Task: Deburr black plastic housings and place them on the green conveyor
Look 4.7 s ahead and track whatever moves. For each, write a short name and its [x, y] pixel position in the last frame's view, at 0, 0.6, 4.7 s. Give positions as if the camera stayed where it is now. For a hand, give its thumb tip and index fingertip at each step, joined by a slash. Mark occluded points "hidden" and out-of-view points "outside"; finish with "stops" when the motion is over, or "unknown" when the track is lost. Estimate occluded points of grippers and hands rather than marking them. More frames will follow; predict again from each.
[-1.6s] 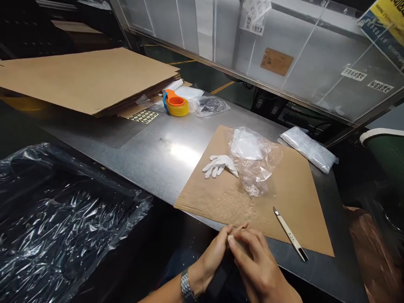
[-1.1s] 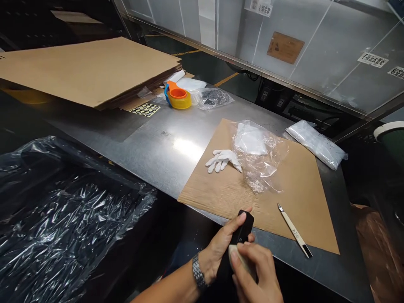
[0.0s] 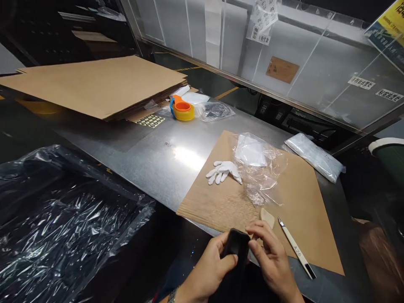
black plastic housing: [232, 263] [238, 271] [215, 237]
cream-handled deburring knife: [297, 248] [297, 248] [242, 278]
left hand: [244, 256]/[248, 246] [245, 274]/[252, 265] [201, 210]/[205, 199]
right hand: [253, 239]/[247, 230] [252, 257]/[248, 251] [257, 286]/[247, 269]

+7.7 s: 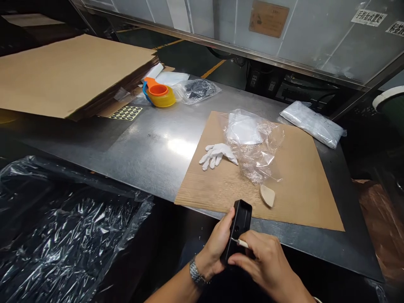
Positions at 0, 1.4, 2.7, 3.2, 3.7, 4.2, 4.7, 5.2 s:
black plastic housing: [237, 233] [238, 256] [231, 245] [231, 247] stops
cream-handled deburring knife: [245, 245] [270, 222] [262, 234] [259, 238] [259, 238] [259, 236] stops
left hand: [235, 207]/[242, 222] [237, 219]/[250, 238] [236, 231]/[238, 212] [236, 233]/[238, 215] [236, 234]/[238, 214] [236, 234]/[238, 216] stops
right hand: [229, 258]/[240, 256] [252, 222]/[250, 218] [264, 240]/[256, 225] [262, 242]/[256, 224] [263, 242]/[256, 223] [263, 240]/[258, 222] [263, 239]/[257, 220] [263, 236]/[258, 218]

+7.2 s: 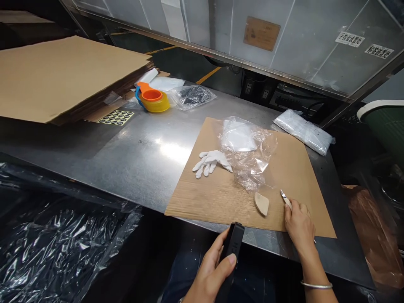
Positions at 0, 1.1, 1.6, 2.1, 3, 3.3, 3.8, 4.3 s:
black plastic housing: [230, 257] hidden [237, 194] [237, 194] [237, 194] [237, 194] [236, 208] [229, 230]
cream-handled deburring knife: [290, 207] hidden hidden [295, 218] stops
small clear plastic bag: hidden hidden [243, 157] [245, 160] [255, 160] [248, 176] [219, 182] [224, 193]
right hand: [288, 205]/[287, 203] [244, 172]/[241, 168] [236, 142]/[238, 140] [246, 140]/[245, 141] [258, 164]/[267, 171] [252, 171]/[262, 176] [238, 208]/[243, 211] [236, 235]/[234, 243]

